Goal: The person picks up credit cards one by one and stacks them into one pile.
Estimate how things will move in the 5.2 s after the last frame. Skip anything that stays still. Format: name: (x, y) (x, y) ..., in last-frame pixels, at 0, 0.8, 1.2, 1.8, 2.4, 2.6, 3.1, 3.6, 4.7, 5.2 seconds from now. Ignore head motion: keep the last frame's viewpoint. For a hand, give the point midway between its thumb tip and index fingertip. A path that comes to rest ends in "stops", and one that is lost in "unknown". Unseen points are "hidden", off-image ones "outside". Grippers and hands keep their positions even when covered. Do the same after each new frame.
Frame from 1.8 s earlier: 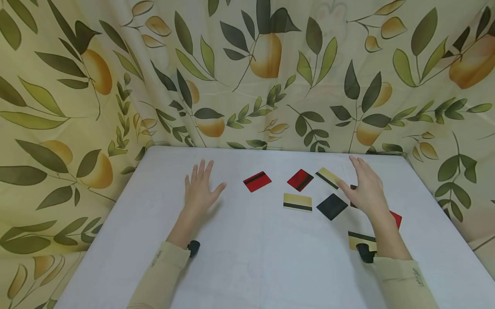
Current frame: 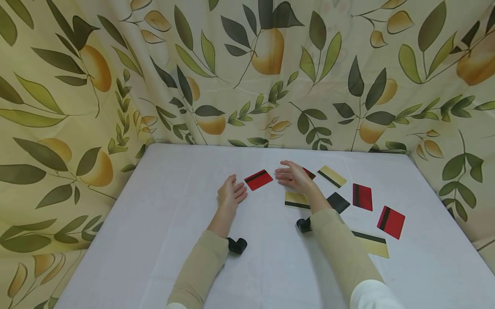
red card with black stripe: (258, 179) (258, 179) (258, 179) (258, 178) (259, 179) (259, 180) (260, 182) (260, 183) (264, 191) (265, 203)
left hand: (244, 176) (247, 176) (248, 177) (249, 178) (247, 176) (247, 176) (248, 176) (254, 180) (260, 190) (261, 202)
right hand: (291, 162) (288, 164) (286, 165) (286, 166) (286, 167) (286, 169) (286, 173) (282, 179) (288, 190) (289, 202)

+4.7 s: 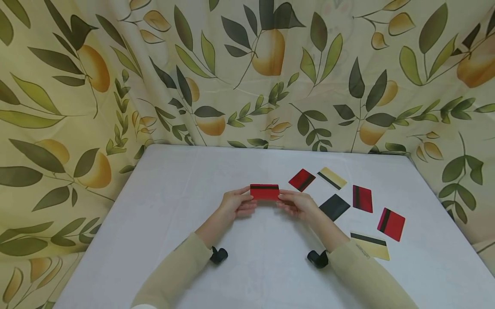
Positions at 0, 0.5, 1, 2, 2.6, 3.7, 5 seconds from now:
red card with black stripe: (265, 192) (265, 205) (266, 212) (267, 215) stops
left hand: (260, 191) (261, 203) (262, 211) (263, 211) (264, 211) (263, 210) (279, 195)
right hand: (288, 192) (289, 204) (290, 213) (290, 214) (290, 215) (289, 216) (328, 195)

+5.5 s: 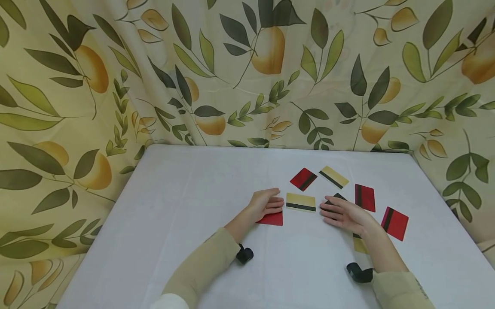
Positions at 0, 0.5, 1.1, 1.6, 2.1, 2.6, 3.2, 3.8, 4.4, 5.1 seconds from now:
gold card with black stripe: (301, 202) (301, 201) (301, 201) (301, 201) (302, 201) (301, 200) (303, 201) (302, 200) (300, 195) (288, 195)
right hand: (336, 196) (333, 196) (333, 197) (333, 196) (334, 196) (332, 197) (329, 199) (325, 199) (324, 196) (313, 197)

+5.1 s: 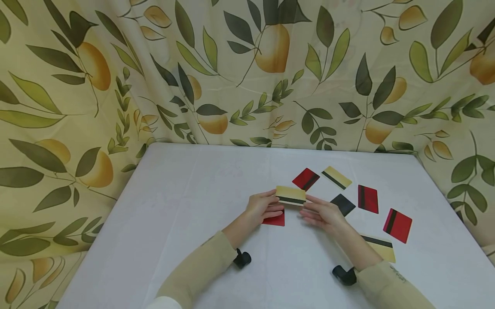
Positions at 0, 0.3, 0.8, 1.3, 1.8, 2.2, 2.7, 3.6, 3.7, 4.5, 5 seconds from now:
gold card with black stripe: (291, 196) (285, 198) (276, 203) (272, 208) (269, 212) (270, 214) stops
left hand: (286, 193) (280, 196) (272, 202) (267, 207) (265, 211) (265, 214) (266, 213) (267, 213) (267, 213) (266, 213) (265, 209)
right hand: (316, 198) (310, 199) (301, 204) (295, 211) (292, 216) (293, 218) (293, 216) (292, 217) (292, 217) (292, 218) (299, 212)

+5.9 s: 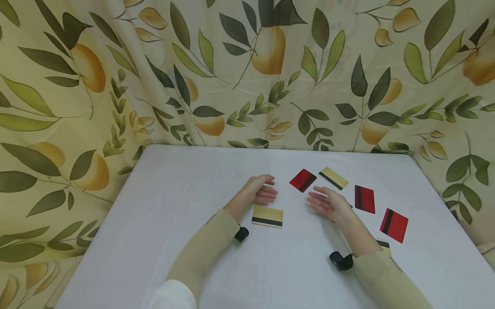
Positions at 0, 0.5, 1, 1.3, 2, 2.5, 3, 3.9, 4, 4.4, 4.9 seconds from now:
left hand: (283, 181) (291, 172) (292, 168) (297, 168) (299, 170) (299, 170) (299, 170) (298, 174) (298, 176) (300, 184) (300, 182)
right hand: (325, 186) (330, 184) (331, 183) (330, 183) (329, 183) (328, 182) (329, 182) (320, 187) (318, 187) (314, 188) (313, 188)

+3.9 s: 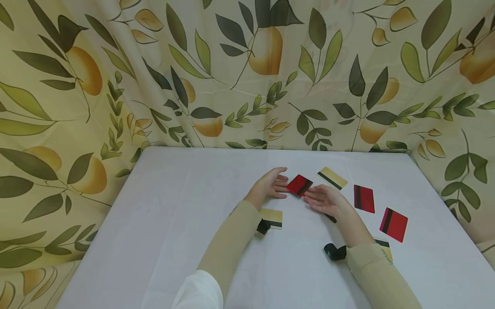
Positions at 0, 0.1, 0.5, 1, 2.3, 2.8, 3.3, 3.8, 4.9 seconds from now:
red card with black stripe: (299, 185) (298, 185) (297, 186) (298, 184) (289, 194) (283, 202) (279, 203) (275, 202) (268, 215)
left hand: (297, 174) (297, 176) (299, 184) (299, 182) (286, 192) (280, 200) (276, 197) (270, 201) (263, 213)
right hand: (319, 187) (317, 188) (313, 188) (312, 188) (313, 188) (303, 198) (301, 200) (296, 203) (291, 216)

